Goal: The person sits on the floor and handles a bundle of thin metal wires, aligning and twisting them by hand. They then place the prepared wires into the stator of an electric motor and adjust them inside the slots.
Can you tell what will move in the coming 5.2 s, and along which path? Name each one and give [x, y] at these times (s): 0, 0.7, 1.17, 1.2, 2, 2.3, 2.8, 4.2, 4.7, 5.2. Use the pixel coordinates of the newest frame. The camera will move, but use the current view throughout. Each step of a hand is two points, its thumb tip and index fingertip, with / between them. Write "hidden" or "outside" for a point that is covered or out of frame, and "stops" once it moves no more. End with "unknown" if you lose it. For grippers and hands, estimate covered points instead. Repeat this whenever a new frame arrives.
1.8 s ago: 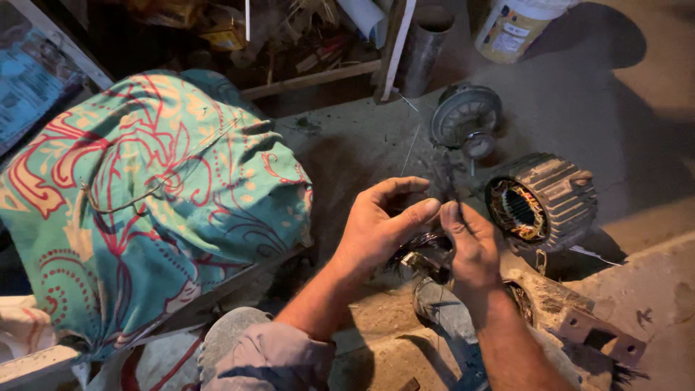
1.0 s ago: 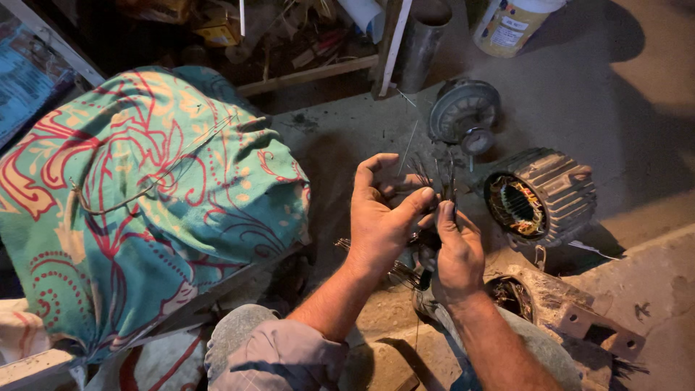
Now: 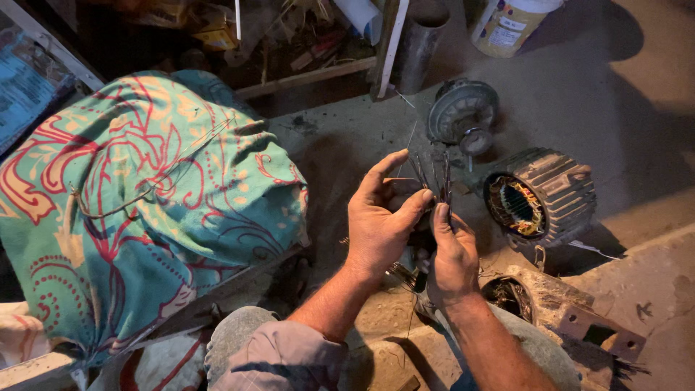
left hand: [428, 196]/[408, 153] [426, 196]/[387, 145] [425, 194]/[392, 174] [424, 195]/[392, 173] [421, 195]/[405, 153] [422, 195]/[397, 164] [419, 197]/[392, 162] [421, 198]/[392, 143] [421, 195]/[389, 172] [428, 195]/[411, 146]
right hand: [447, 206]/[413, 204] [444, 207]/[416, 199] [444, 206]/[421, 222] [444, 207]/[422, 224] [437, 209]/[411, 218] [444, 208]/[422, 223] [439, 204]/[414, 208] [440, 205]/[414, 205] [440, 206]/[417, 217] [437, 219]/[413, 216]

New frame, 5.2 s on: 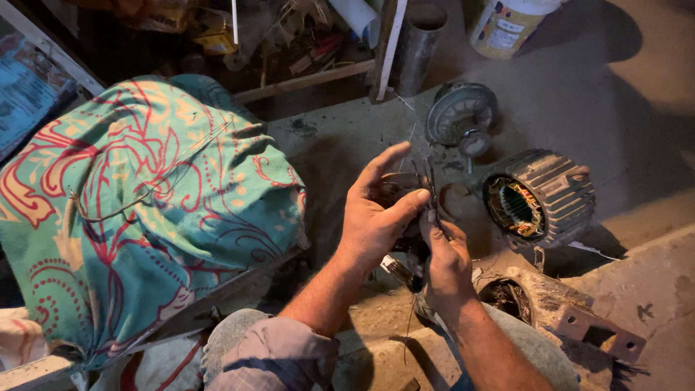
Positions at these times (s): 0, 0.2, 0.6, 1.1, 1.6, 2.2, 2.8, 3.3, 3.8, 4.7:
bundle of dark thin wires: [410, 239] [411, 238] [411, 238] [411, 237] [410, 238] [411, 239] [412, 236] [433, 237] [414, 241] [410, 241]
left hand: [425, 197]/[408, 148] [424, 196]/[408, 155] [421, 199]/[404, 164] [422, 199]/[402, 160] [426, 195]/[411, 168] [423, 194]/[398, 178] [409, 194]/[384, 151] [410, 226]/[411, 222] [400, 211]/[399, 184] [417, 191]/[414, 183]
right hand: [435, 221]/[411, 218] [431, 213]/[409, 209] [432, 217]/[417, 210] [431, 215]/[410, 209] [432, 214]/[405, 214] [433, 213]/[405, 213] [441, 207]/[419, 224] [476, 199]/[450, 221] [437, 203]/[425, 226] [439, 204]/[416, 217]

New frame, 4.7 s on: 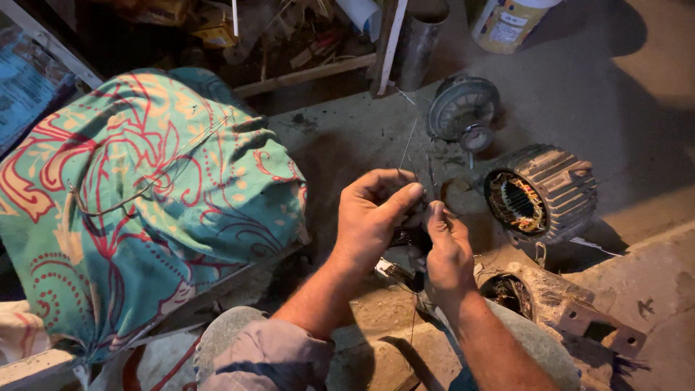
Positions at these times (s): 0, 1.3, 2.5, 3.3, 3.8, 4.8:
left hand: [418, 186]/[415, 178] [421, 198]/[399, 149] [422, 195]/[401, 158] [418, 196]/[398, 167] [418, 196]/[398, 170] [398, 171]/[392, 173]

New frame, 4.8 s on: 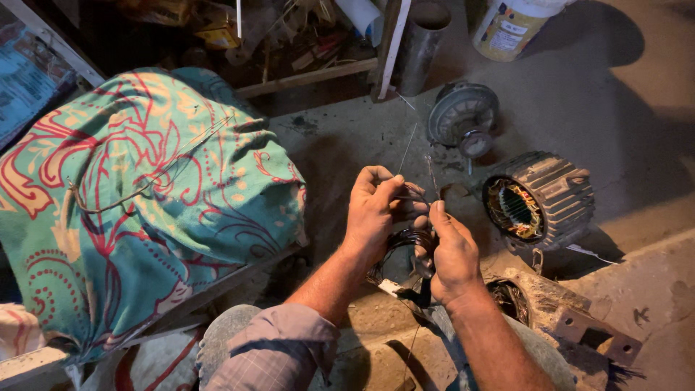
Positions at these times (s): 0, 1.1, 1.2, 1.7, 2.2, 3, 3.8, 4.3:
bundle of dark thin wires: [408, 239] [408, 238] [409, 239] [413, 234] [421, 227] [425, 224] [415, 226] [409, 236]
left hand: [398, 175]/[391, 177] [397, 179]/[394, 177] [397, 181]/[394, 174] [409, 192]/[399, 177] [394, 189]/[410, 192] [398, 209]/[407, 205] [383, 199]/[395, 176] [414, 194]/[392, 151]
right hand: [442, 203]/[420, 212] [437, 204]/[414, 209] [436, 202]/[411, 215] [451, 204]/[427, 221] [468, 195]/[441, 214] [475, 197]/[446, 216] [451, 199]/[429, 220] [419, 204]/[400, 219]

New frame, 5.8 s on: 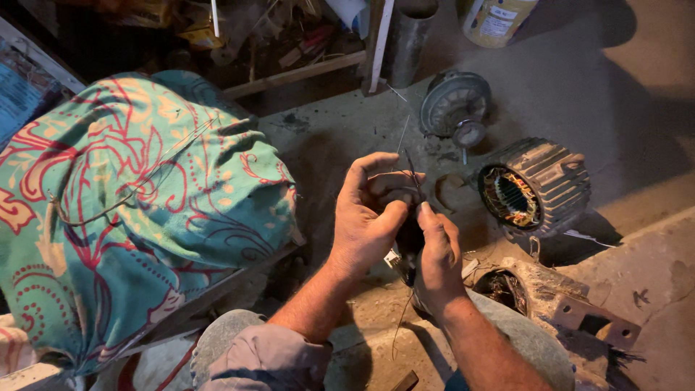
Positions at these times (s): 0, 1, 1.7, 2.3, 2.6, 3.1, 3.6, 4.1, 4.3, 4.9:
bundle of dark thin wires: [408, 234] [416, 228] [405, 225] [409, 224] [417, 222] [411, 226] [416, 227] [393, 233] stops
left hand: [403, 200]/[392, 161] [412, 203]/[407, 200] [395, 187]/[395, 174] [401, 195]/[403, 186] [402, 203]/[403, 195] [399, 209]/[400, 199] [405, 221]/[405, 213] [376, 178]/[383, 185] [375, 178]/[381, 185] [387, 186]/[386, 178]
right hand: [430, 206]/[405, 222] [443, 199]/[413, 199] [427, 203]/[410, 223] [431, 199]/[418, 218] [449, 190]/[430, 213] [444, 191]/[424, 214] [440, 194]/[424, 218] [419, 204]/[410, 228] stops

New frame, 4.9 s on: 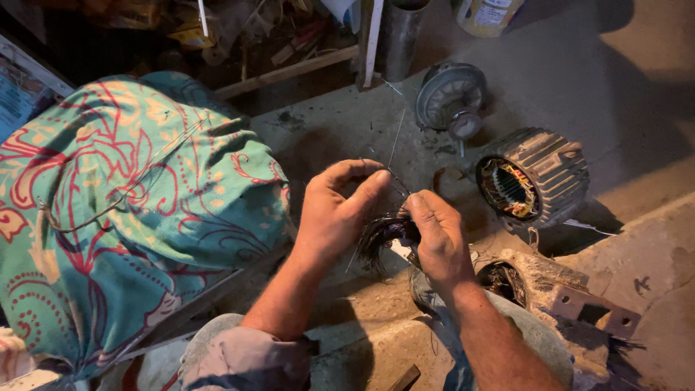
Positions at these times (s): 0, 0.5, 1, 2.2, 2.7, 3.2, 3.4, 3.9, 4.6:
bundle of dark thin wires: [391, 228] [395, 221] [394, 216] [398, 221] [398, 215] [401, 224] [397, 225] stops
left hand: [381, 181]/[381, 173] [368, 172]/[377, 178] [372, 177]/[374, 170] [383, 203]/[390, 194] [384, 202]/[394, 163] [398, 208]/[400, 187] [403, 197]/[394, 192] [388, 195]/[387, 177] [394, 194]/[389, 172]
right hand: [416, 197]/[406, 224] [421, 193]/[411, 218] [427, 191]/[415, 214] [422, 193]/[412, 214] stops

